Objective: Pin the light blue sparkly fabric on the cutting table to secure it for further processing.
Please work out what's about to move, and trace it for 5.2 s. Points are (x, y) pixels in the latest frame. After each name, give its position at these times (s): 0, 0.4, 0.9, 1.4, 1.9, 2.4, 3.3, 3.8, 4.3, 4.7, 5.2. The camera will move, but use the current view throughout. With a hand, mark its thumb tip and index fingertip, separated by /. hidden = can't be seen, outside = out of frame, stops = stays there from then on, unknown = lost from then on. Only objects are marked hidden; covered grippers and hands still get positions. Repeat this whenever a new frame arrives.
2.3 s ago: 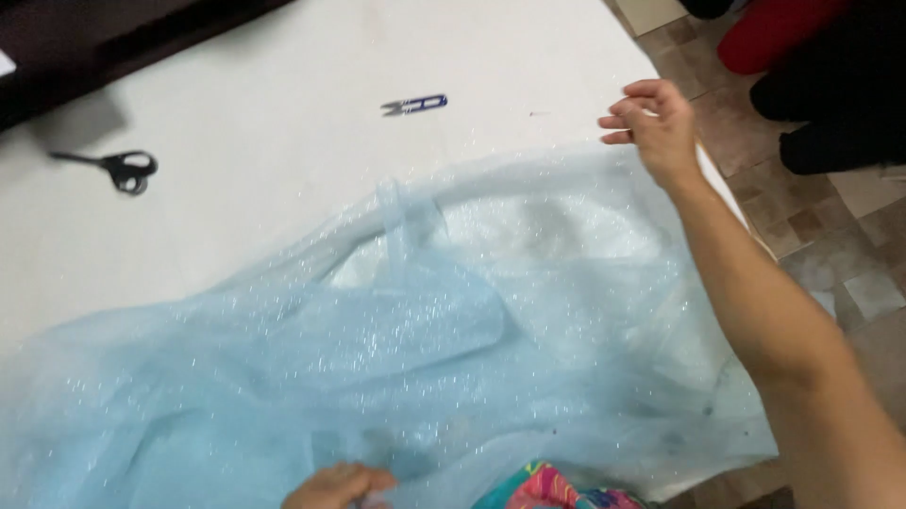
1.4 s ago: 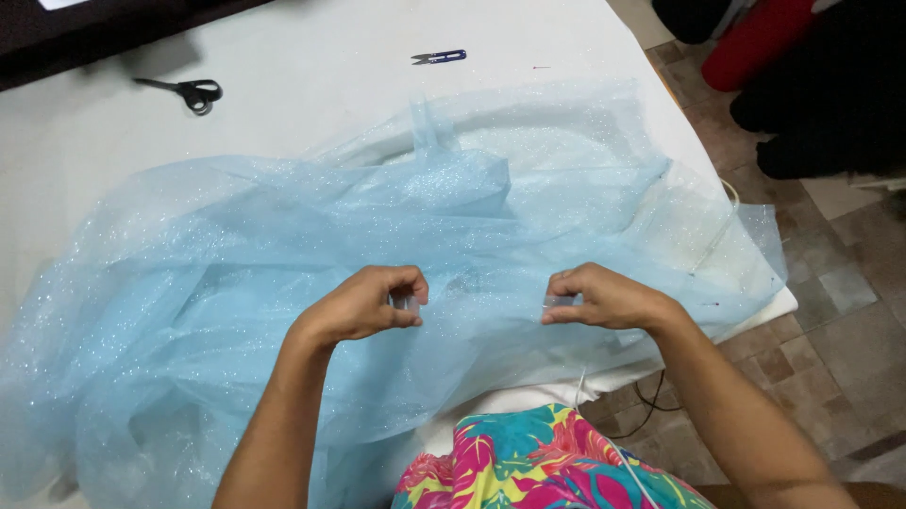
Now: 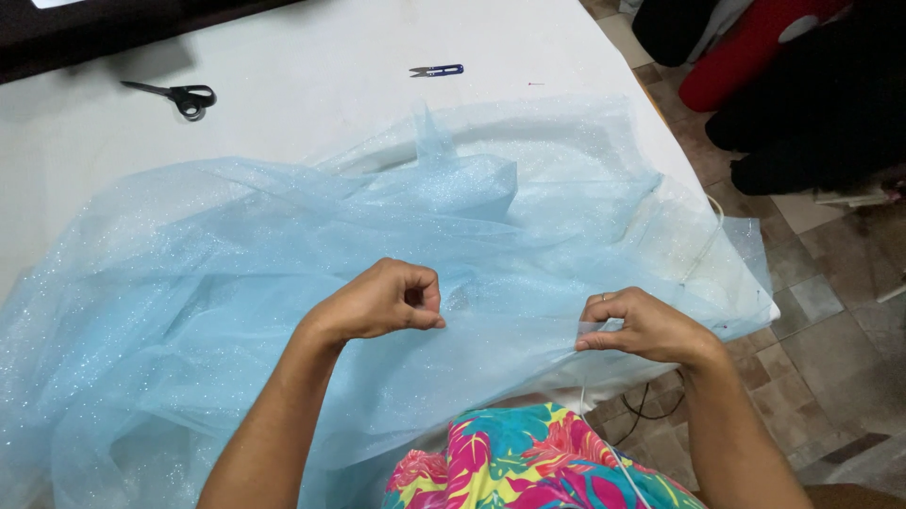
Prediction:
light blue sparkly fabric: (361, 290) (358, 286) (355, 290) (350, 305) (339, 303) stops
dark-headed sewing pin: hidden hidden (583, 287) (447, 296) (434, 310) (430, 318) stops
left hand: (436, 323)/(432, 322) (433, 314)/(446, 316) (419, 316)/(419, 328) (424, 320)/(426, 322) (424, 324)/(424, 319) (420, 323)/(423, 314) (416, 323)/(424, 323) (415, 322)/(425, 324) (401, 324)/(411, 320) (400, 322)/(412, 316) (406, 320)/(420, 321)
right hand: (578, 346)/(584, 348) (575, 343)/(582, 345) (579, 296)/(568, 286) (467, 290)/(469, 277) (442, 311)/(445, 305) (432, 322)/(439, 319) (442, 326)/(453, 326) (438, 327)/(449, 327) (438, 326)/(450, 328) (433, 325)/(444, 325) (437, 326)/(445, 323)

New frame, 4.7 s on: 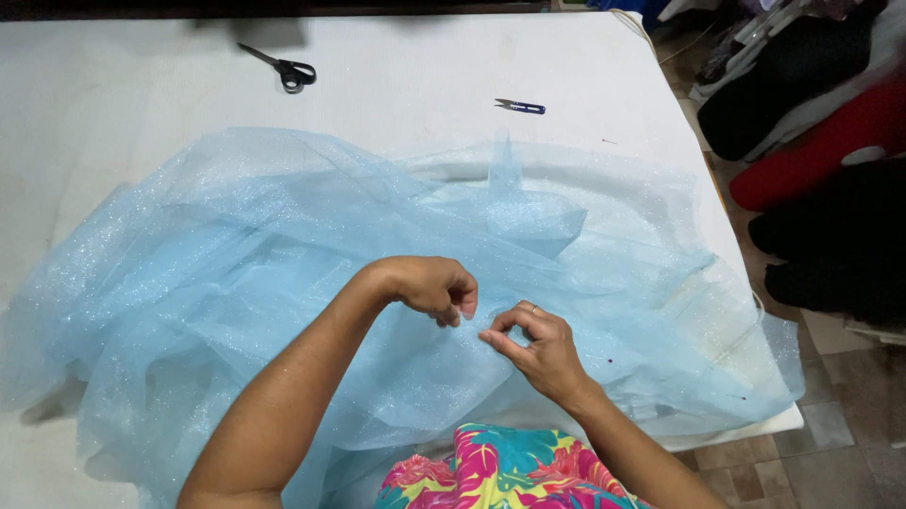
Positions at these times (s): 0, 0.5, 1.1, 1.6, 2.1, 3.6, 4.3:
light blue sparkly fabric: (396, 286) (396, 286) (390, 299) (409, 314) (476, 329) (443, 302) (448, 298)
dark-headed sewing pin: (477, 331) (481, 331) (488, 332) (625, 317) (820, 314) (686, 311) (689, 311)
left hand: (453, 321)/(464, 318) (458, 321)/(470, 326) (449, 329)/(463, 327) (316, 262)/(324, 266) (282, 431)/(266, 426) (472, 300)/(462, 303) (468, 296)/(470, 287)
right hand: (485, 332)/(494, 335) (486, 334)/(494, 334) (476, 363)/(485, 351) (622, 351)/(631, 360) (809, 331)/(805, 318) (690, 326)/(693, 330) (694, 325)/(696, 327)

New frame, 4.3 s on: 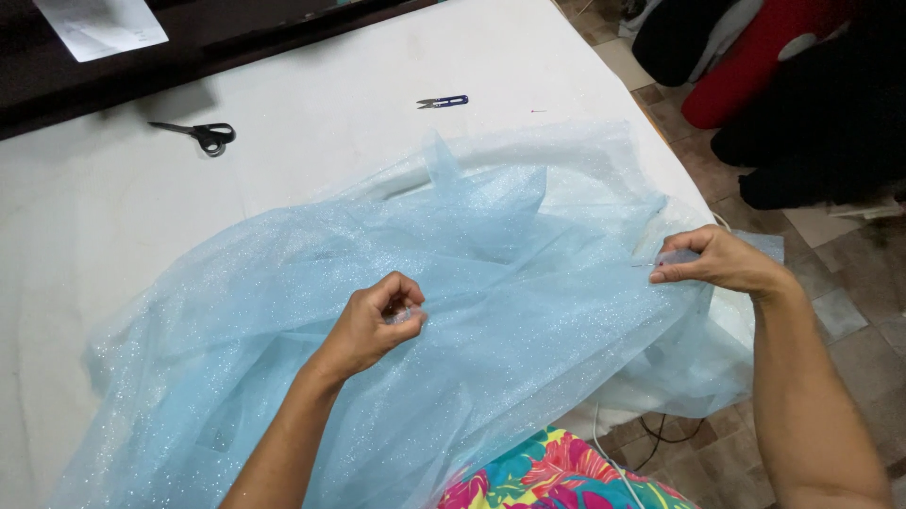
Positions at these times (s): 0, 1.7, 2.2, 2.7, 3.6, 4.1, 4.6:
light blue sparkly fabric: (403, 325) hidden hidden (463, 261) (394, 328) (392, 336) (391, 336)
dark-headed sewing pin: (647, 264) hidden hidden (622, 265) stops
pink-headed sewing pin: (538, 110) (538, 110) (587, 108) (684, 105) (450, 348) (450, 349) (442, 359)
right hand: (652, 279)/(655, 279) (545, 116)/(543, 103) (543, 115)/(541, 111) (687, 99)/(696, 94) (462, 336)/(471, 339) (460, 341)/(473, 345) (456, 350)/(466, 353)

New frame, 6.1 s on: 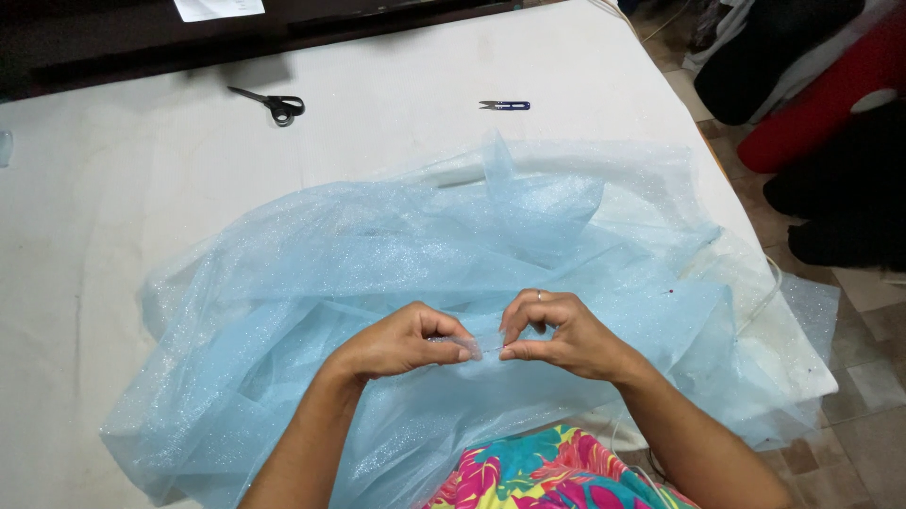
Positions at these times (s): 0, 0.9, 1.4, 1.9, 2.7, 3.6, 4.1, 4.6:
light blue sparkly fabric: (442, 314) (427, 343) (407, 354) (456, 337) (449, 333) (456, 335) (428, 340) (421, 342)
pink-headed sewing pin: (490, 351) (567, 281) hidden hidden hidden hidden (619, 294) (610, 289)
left hand: (470, 355)/(482, 357) (286, 379)/(294, 381) (221, 443)/(235, 416) (304, 497)/(353, 435) (290, 265)/(290, 264) (231, 346)/(233, 295) (293, 468)/(256, 429) (279, 445)/(277, 429)
right hand: (498, 353)/(504, 347) (573, 288)/(575, 283) unknown

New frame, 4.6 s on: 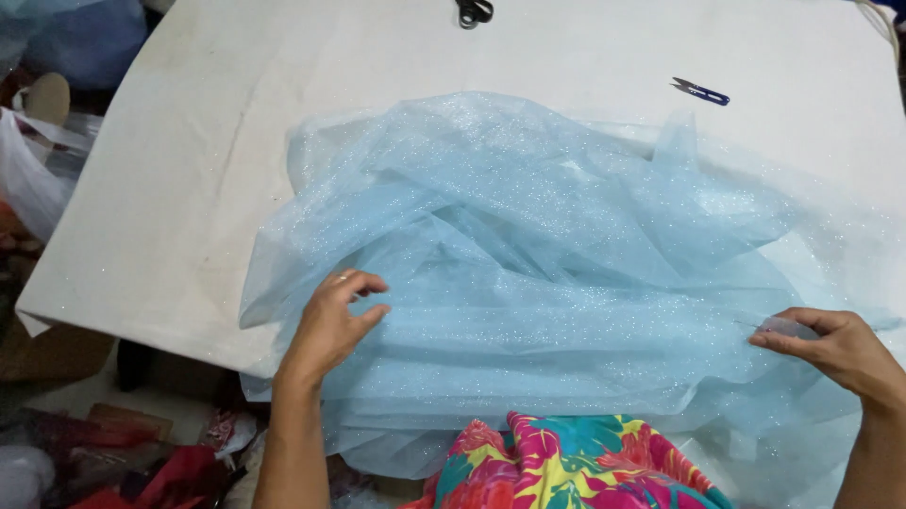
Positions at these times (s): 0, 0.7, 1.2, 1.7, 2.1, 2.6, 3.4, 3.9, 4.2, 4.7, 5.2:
light blue sparkly fabric: (538, 283) (561, 276) (577, 258) (611, 256) (563, 260) (593, 269) (581, 289) (579, 288) (581, 288) (587, 288) (573, 287)
pink-headed sewing pin: (750, 325) (749, 339) (750, 346) hidden hidden hidden hidden hidden hidden hidden hidden
left hand: (385, 308)/(388, 294) (520, 321)/(506, 311) (512, 333)/(494, 316) (496, 357)/(475, 355) (497, 348)/(469, 345) (511, 340)/(480, 353) (527, 336)/(488, 339) (526, 335)/(498, 325) (518, 341)/(529, 337) (526, 368)/(523, 369) (530, 404)/(528, 402)
right hand: (757, 342)/(757, 340) (759, 350)/(763, 347) (776, 363)/(783, 359) (849, 370)/(866, 344) (790, 364)/(791, 346) (848, 383)/(852, 375) (863, 384)/(858, 403) (863, 387)/(858, 404) (870, 397)/(859, 410) unknown

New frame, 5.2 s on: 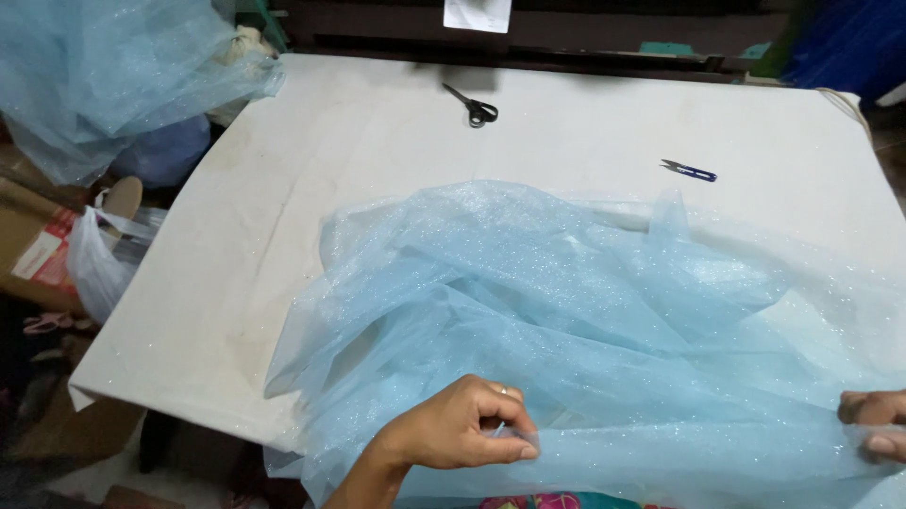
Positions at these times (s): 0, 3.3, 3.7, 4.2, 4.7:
light blue sparkly fabric: (573, 346) (644, 269) (583, 266) (621, 262) (634, 248)
white charger with cord: hidden (802, 446) (802, 446) (768, 436) (871, 495)
right hand: (867, 442)/(866, 450) (835, 341)/(854, 328) (860, 420)/(872, 422) (769, 461)/(761, 450) outside/(867, 478)

